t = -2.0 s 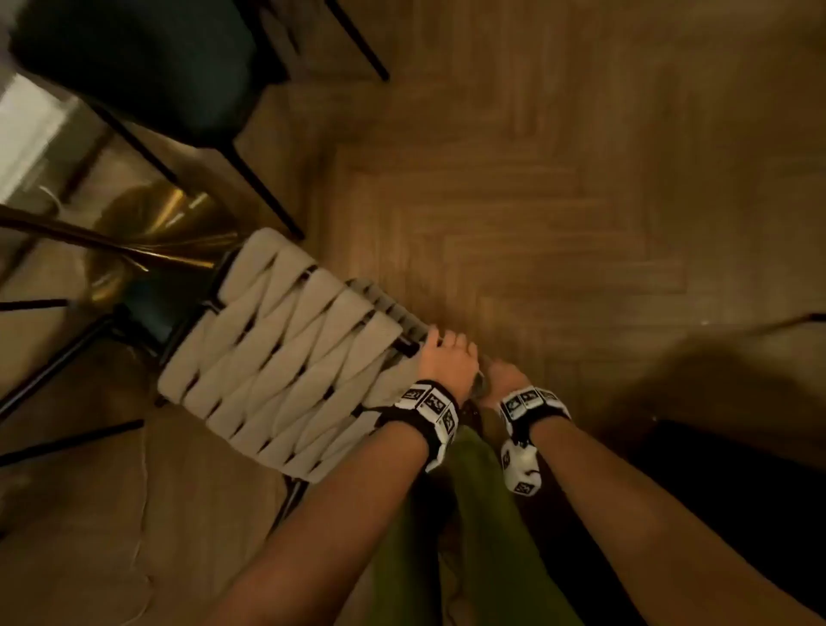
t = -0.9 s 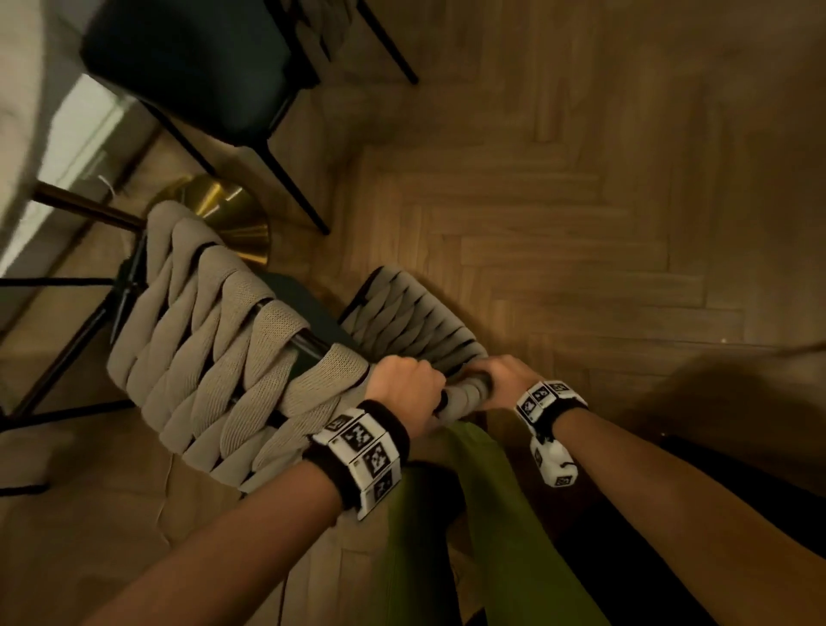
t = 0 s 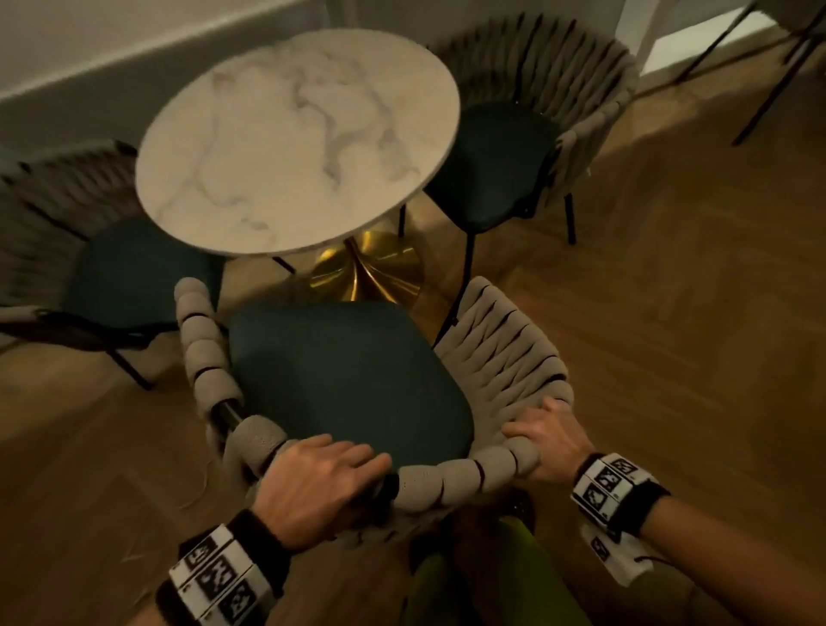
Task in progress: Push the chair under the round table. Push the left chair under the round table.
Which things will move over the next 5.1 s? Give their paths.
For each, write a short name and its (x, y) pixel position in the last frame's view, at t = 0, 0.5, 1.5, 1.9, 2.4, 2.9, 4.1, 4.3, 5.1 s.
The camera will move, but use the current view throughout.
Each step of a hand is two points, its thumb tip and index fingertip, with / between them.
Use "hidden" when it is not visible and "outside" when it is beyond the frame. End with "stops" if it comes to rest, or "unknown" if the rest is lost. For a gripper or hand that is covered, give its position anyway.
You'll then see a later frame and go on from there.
woven chair with green seat: (361, 394) (341, 407) (378, 409) (380, 410) (376, 376) (372, 352) (381, 339) stops
left hand: (371, 514)/(383, 480) (240, 526)/(241, 508) (256, 596)/(280, 551) (311, 593)/(325, 541) (311, 517)/(326, 482) (319, 459)/(324, 436) (219, 419)/(217, 385) (125, 396)/(124, 366) outside
right hand: (510, 483)/(506, 452) (429, 481)/(427, 452) (431, 578)/(411, 540) (450, 546)/(436, 523) (450, 477)/(443, 468) (433, 410)/(431, 408) (291, 399)/(277, 377) (202, 377)/(193, 357) (32, 318)/(24, 302)

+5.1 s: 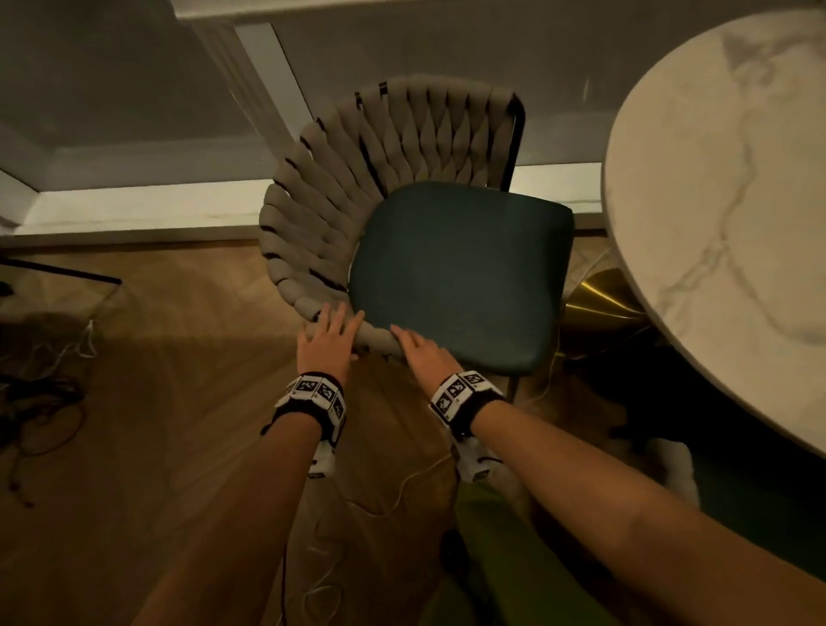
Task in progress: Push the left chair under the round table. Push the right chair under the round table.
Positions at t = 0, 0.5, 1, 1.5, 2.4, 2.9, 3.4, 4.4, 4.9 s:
woven chair with green seat: (426, 252) (430, 239) (445, 222) (445, 235) (450, 241) (465, 265) stops
left hand: (359, 350)/(361, 307) (371, 341)/(368, 319) (400, 322)/(412, 310) (400, 342)/(413, 328) (419, 375)/(411, 327) unknown
right hand: (406, 358)/(394, 326) (422, 356)/(404, 327) (468, 353)/(451, 319) (471, 363)/(459, 341) (490, 391)/(487, 336) unknown

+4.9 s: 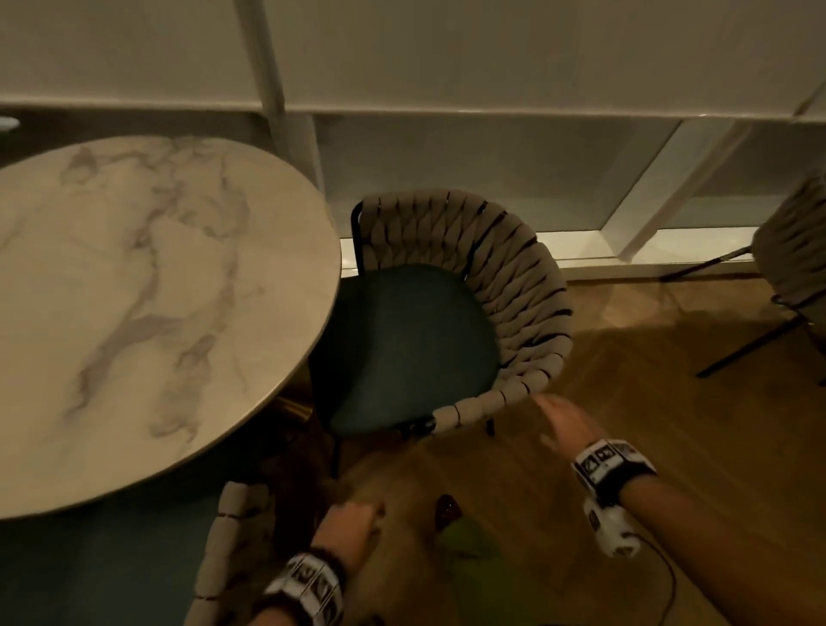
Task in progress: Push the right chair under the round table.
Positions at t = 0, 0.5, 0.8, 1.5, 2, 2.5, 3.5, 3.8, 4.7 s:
woven chair with green seat: (123, 561) (123, 561) (123, 561) (123, 561) (123, 561) (123, 561) (123, 561) (103, 589) (120, 593)
woven chair with green seat: (432, 329) (441, 313) (441, 315) (437, 295) (436, 302) (432, 300) (427, 310) stops

